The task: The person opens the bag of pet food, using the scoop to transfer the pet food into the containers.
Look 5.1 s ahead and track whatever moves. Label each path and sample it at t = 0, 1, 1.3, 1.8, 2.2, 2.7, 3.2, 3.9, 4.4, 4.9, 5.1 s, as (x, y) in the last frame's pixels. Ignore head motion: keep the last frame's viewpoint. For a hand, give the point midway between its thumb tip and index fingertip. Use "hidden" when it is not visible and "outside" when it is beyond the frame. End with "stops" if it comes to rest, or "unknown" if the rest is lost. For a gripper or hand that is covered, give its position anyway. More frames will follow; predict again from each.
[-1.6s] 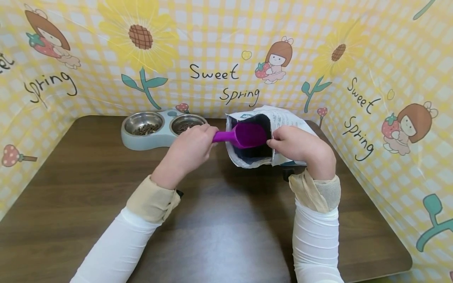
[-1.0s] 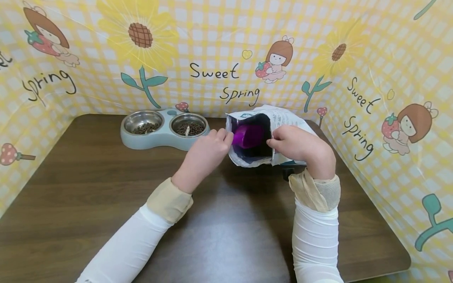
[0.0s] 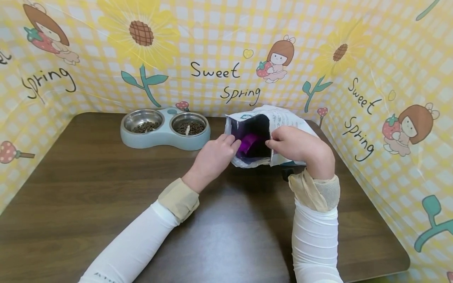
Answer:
purple plastic scoop: (246, 144) (245, 146) (242, 145) (240, 147) (237, 141) (232, 137) (225, 136) (213, 134) (199, 133) (186, 131) (182, 130)
left hand: (227, 143) (221, 148) (214, 144) (211, 151) (206, 147) (197, 145) (190, 144) (176, 143) (164, 143) (152, 142) (148, 142)

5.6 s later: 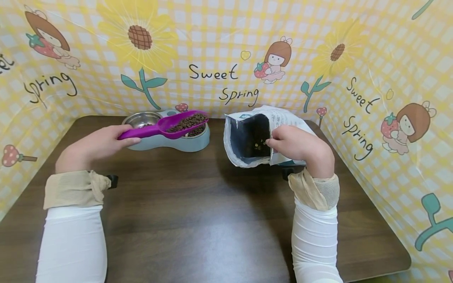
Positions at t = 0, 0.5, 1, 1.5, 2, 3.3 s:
purple plastic scoop: (164, 128) (148, 126) (122, 125) (118, 125) (123, 123) (120, 116)
left hand: (133, 141) (116, 140) (90, 139) (85, 136) (89, 129) (86, 108)

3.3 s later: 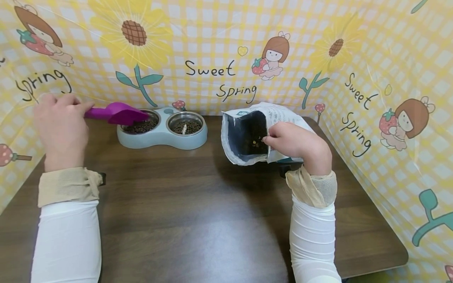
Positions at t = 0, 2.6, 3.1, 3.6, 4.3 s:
purple plastic scoop: (115, 114) hidden hidden (96, 133) (93, 132)

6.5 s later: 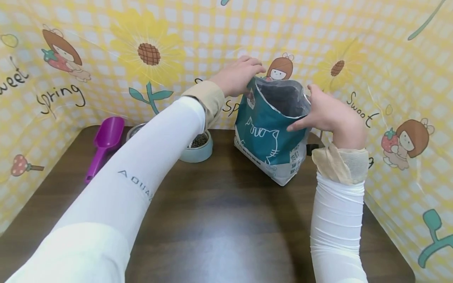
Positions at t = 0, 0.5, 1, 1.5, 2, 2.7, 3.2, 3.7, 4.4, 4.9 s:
left hand: (250, 85) (243, 85) (238, 77) (252, 89) (256, 90) (263, 100) (278, 104) (282, 104) (288, 105) (290, 105)
right hand: (285, 109) (289, 118) (300, 120) (302, 118) (304, 117) (285, 105) (285, 101) (295, 111) (304, 112) (304, 110)

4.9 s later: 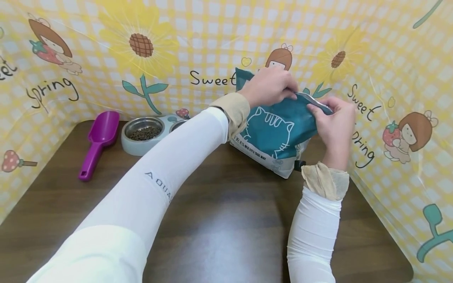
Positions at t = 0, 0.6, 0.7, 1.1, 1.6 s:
teal and white pet food bag: (273, 128) (269, 122) (267, 119) (261, 111) hidden
left hand: (288, 98) (269, 92) (264, 90) (246, 80) unknown
right hand: (302, 103) (298, 91) (296, 88) (286, 80) unknown

